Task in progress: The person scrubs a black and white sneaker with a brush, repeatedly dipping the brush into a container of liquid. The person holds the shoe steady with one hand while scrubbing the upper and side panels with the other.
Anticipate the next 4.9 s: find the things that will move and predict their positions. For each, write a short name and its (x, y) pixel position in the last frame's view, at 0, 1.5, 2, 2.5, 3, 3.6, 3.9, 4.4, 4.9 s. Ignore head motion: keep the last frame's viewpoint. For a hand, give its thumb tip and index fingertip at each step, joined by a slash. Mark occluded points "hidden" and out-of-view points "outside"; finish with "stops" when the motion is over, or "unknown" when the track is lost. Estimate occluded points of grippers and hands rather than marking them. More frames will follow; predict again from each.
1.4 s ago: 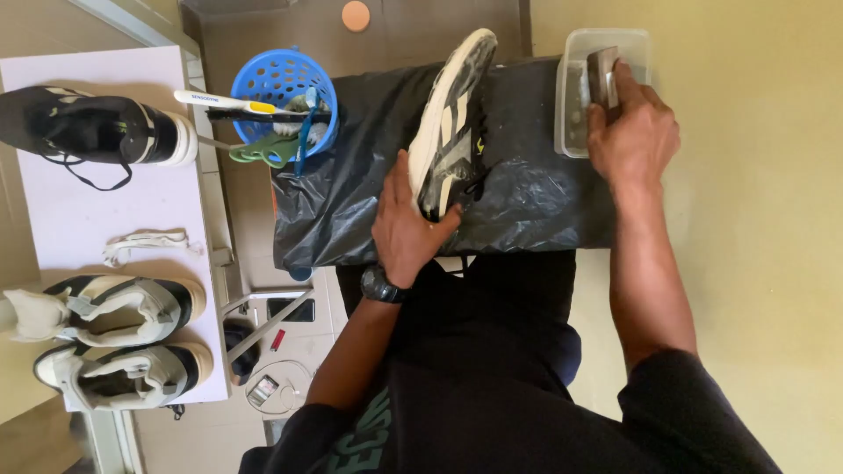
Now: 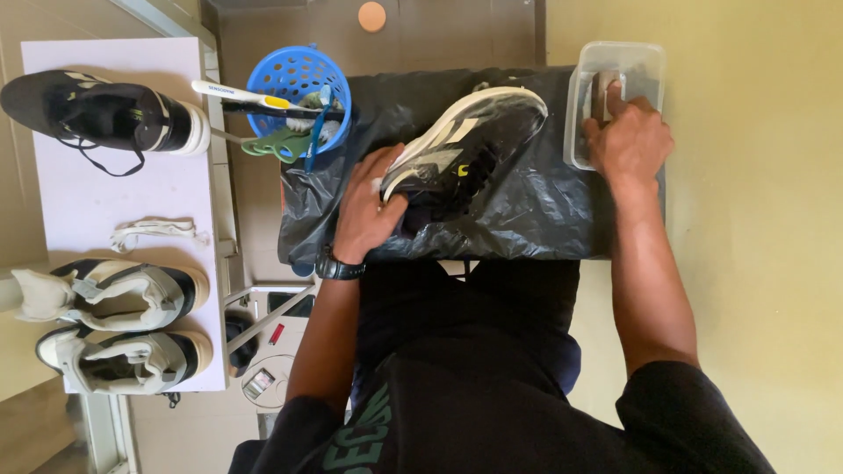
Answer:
black and white sneaker: (461, 151) (460, 167) (479, 159) (467, 153) (433, 146) (456, 143) stops
wooden scrub brush: (606, 99) (603, 98) (604, 97) (604, 97) (602, 95) (604, 96) (622, 87) (604, 98) (601, 97)
left hand: (398, 195)/(402, 146) (483, 102)/(490, 116) (490, 129)/(490, 109) (481, 243)/(467, 193) (452, 237)/(421, 200) (445, 231)/(426, 195) (442, 229)/(425, 192) stops
right hand: (588, 120)/(612, 86) (587, 117)/(607, 85) (587, 117)/(609, 81) (586, 120)/(608, 81) (589, 119)/(609, 81) (590, 121)/(611, 84) (605, 109)/(640, 70) (590, 119)/(610, 79) (588, 117)/(608, 78)

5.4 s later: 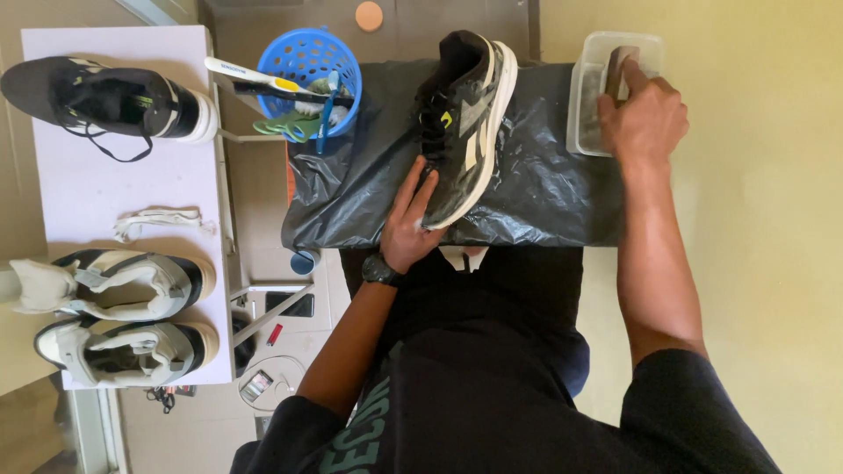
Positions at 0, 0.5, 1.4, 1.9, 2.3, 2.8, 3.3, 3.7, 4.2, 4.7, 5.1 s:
wooden scrub brush: (622, 76) (607, 88) (647, 58) (607, 90) (604, 89) (604, 87) (604, 86) (612, 74) (606, 79) (607, 98) (607, 110)
right hand: (606, 99)/(628, 60) (587, 100)/(608, 85) (635, 77)/(666, 36) (597, 101)/(609, 76) (597, 103)/(608, 77) (596, 101)/(610, 78) (593, 99)/(607, 75) (601, 92)/(623, 58) (595, 98)/(614, 62) (595, 115)/(609, 83) (595, 126)/(609, 92)

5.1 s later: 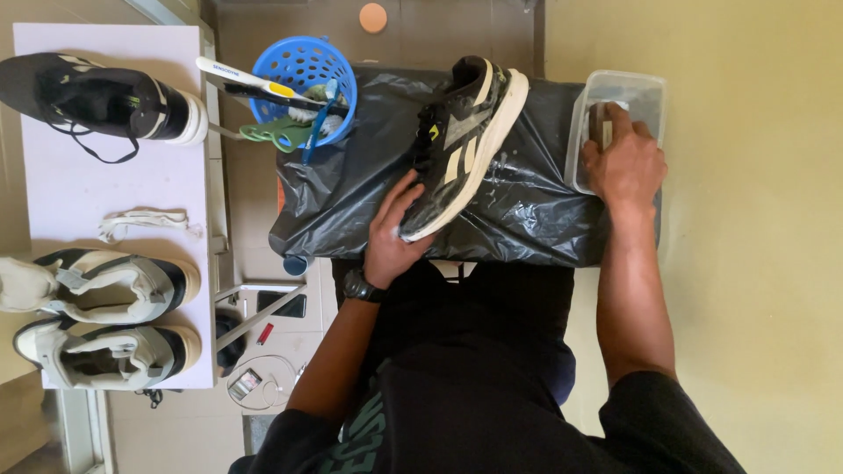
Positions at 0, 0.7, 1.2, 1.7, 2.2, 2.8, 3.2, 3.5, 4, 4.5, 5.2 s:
wooden scrub brush: (605, 128) (647, 112) (669, 107) (629, 125) (636, 118) (623, 125) (632, 120) (615, 94) (506, 75) (445, 181) (491, 83)
right hand: (592, 144)/(608, 109) (625, 128)/(679, 80) (647, 121)/(715, 79) (613, 142)/(649, 94) (617, 132)/(661, 87) (611, 136)/(649, 92) (612, 136)/(653, 103) (606, 112)/(643, 70) (515, 97)/(519, 60) (450, 199)/(445, 184) (512, 101)/(498, 90)

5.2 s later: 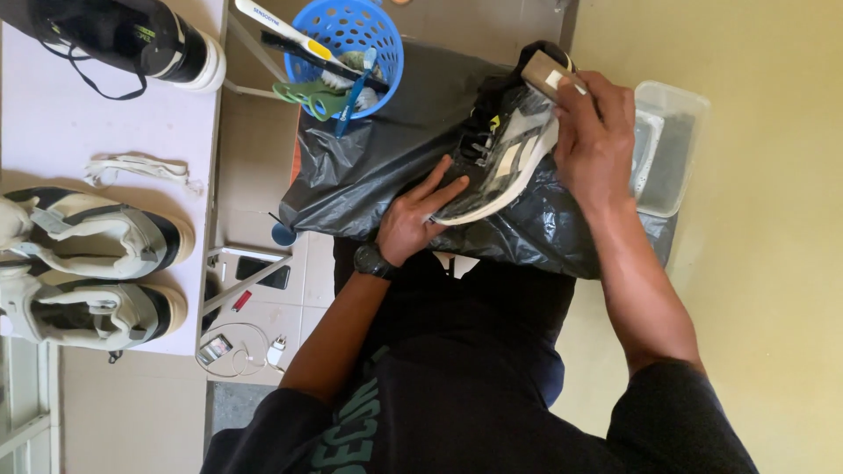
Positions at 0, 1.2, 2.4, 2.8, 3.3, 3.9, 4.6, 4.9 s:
black and white sneaker: (503, 140) (517, 135) (516, 133) (511, 134) (509, 131) (516, 127) (515, 133) (508, 132)
wooden scrub brush: (553, 79) (603, 73) (535, 151) (598, 76) (562, 116) (461, 218) (567, 114) (593, 63)
right hand: (571, 102)/(560, 88) (599, 96)/(618, 66) (535, 173)/(540, 151) (598, 103)/(611, 75) (556, 140)/(569, 119) (470, 232)/(457, 218) (567, 133)/(568, 121) (596, 87)/(598, 65)

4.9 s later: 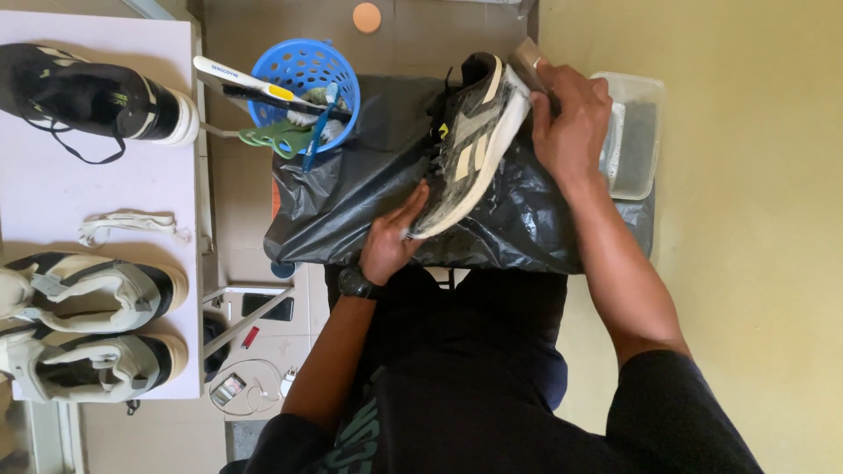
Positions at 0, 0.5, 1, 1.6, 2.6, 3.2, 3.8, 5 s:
black and white sneaker: (468, 144) (466, 145) (473, 149) (468, 150) (475, 153) (475, 147) (485, 147) (481, 151)
wooden scrub brush: (533, 70) (485, 119) (464, 146) (468, 127) (502, 137) (528, 75) (441, 208) (540, 57)
left hand: (435, 230)/(425, 187) (436, 230)/(430, 189) (437, 230)/(432, 194) (433, 229)/(429, 192) (431, 230)/(432, 193) (428, 233)/(426, 190) (430, 233)/(428, 205) (425, 235)/(427, 190)
right hand: (541, 91)/(538, 71) (491, 135)/(483, 118) (474, 162)/(463, 148) (484, 134)/(463, 126) (508, 153)/(508, 136) (537, 93)/(534, 75) (462, 223)/(441, 210) (556, 69)/(544, 53)

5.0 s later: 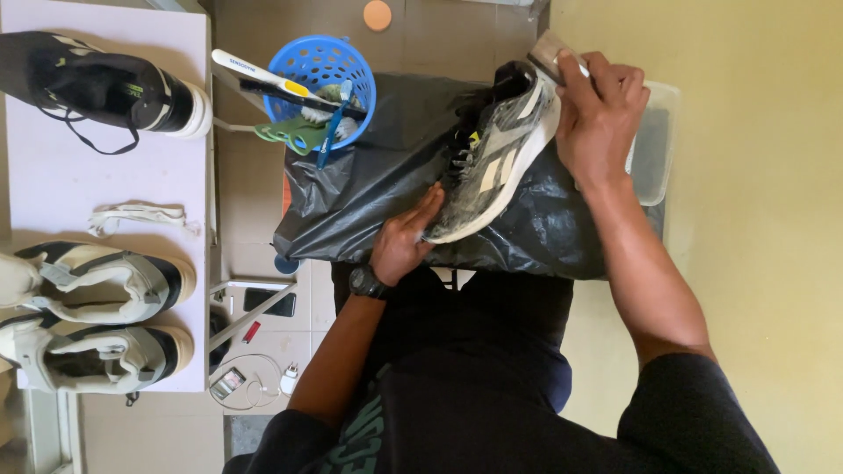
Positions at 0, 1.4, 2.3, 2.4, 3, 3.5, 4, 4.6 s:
wooden scrub brush: (558, 62) (536, 99) (500, 151) (488, 169) (456, 199) (536, 87) (546, 76) (472, 178)
left hand: (434, 235)/(439, 191) (448, 231)/(447, 194) (443, 231)/(444, 191) (443, 230)/(443, 190) (445, 231)/(441, 209) (447, 232)/(442, 191) stops
right hand: (574, 74)/(563, 57) (542, 117)/(539, 95) (510, 170)/(500, 155) (506, 188)/(487, 170) (470, 216)/(453, 196) (550, 101)/(537, 79) (552, 94)/(545, 74) (485, 191)/(468, 175)

